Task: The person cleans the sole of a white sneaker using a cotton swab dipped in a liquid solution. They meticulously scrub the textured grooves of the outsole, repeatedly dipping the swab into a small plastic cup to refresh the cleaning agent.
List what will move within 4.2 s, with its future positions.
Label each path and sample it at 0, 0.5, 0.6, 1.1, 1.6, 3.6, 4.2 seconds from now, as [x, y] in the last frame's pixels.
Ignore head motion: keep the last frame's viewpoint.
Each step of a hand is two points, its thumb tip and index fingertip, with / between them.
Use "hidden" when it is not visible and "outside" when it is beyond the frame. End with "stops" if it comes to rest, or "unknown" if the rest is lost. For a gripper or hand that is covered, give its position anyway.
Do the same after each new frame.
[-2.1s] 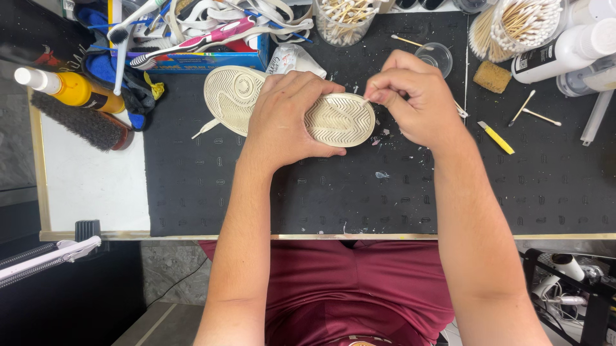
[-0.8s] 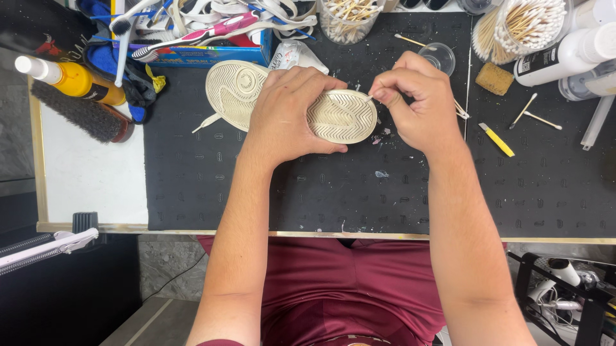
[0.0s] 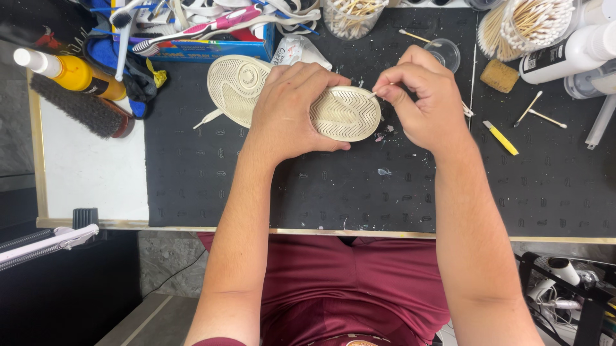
wooden cotton swab: [376, 93] [373, 95] [379, 101] [395, 95] [383, 102] hidden hidden
right hand: [380, 90]/[382, 88] [372, 92]/[378, 89] [377, 97]/[383, 94] [394, 92]/[397, 95] [379, 102]/[386, 100] [403, 5]/outside [446, 115]/[454, 110]

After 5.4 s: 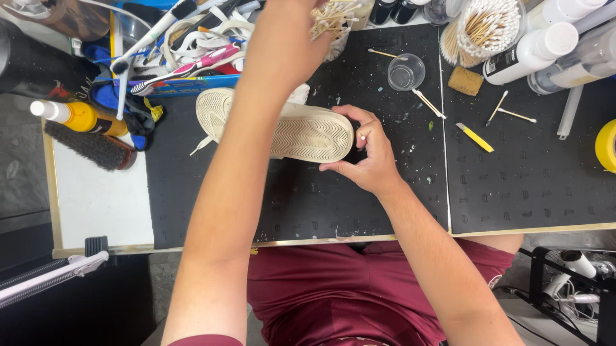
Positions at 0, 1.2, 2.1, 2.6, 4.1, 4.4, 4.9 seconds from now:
wooden cotton swab: [364, 138] [363, 137] [370, 132] [369, 124] [420, 89] [427, 80] [364, 110]
right hand: [320, 167]/[360, 137] [323, 165]/[364, 138] [324, 163]/[367, 135] [331, 159]/[371, 131] [427, 86]/[426, 86] [423, 85]/[428, 82] [360, 114]/[364, 110]

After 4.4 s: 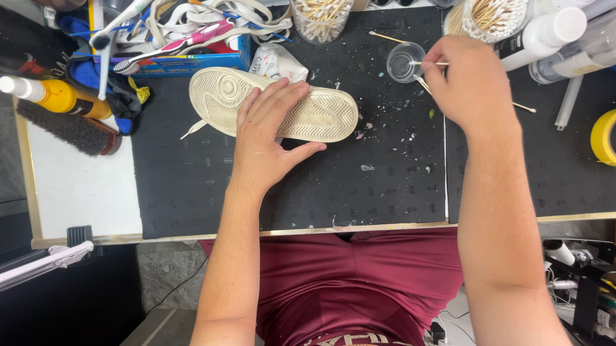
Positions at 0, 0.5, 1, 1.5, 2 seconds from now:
wooden cotton swab: [428, 63] [364, 94] [363, 102] [366, 109] [365, 107]
right hand: [424, 69]/[429, 66] [360, 97]/[363, 94] [362, 105]/[366, 100] stops

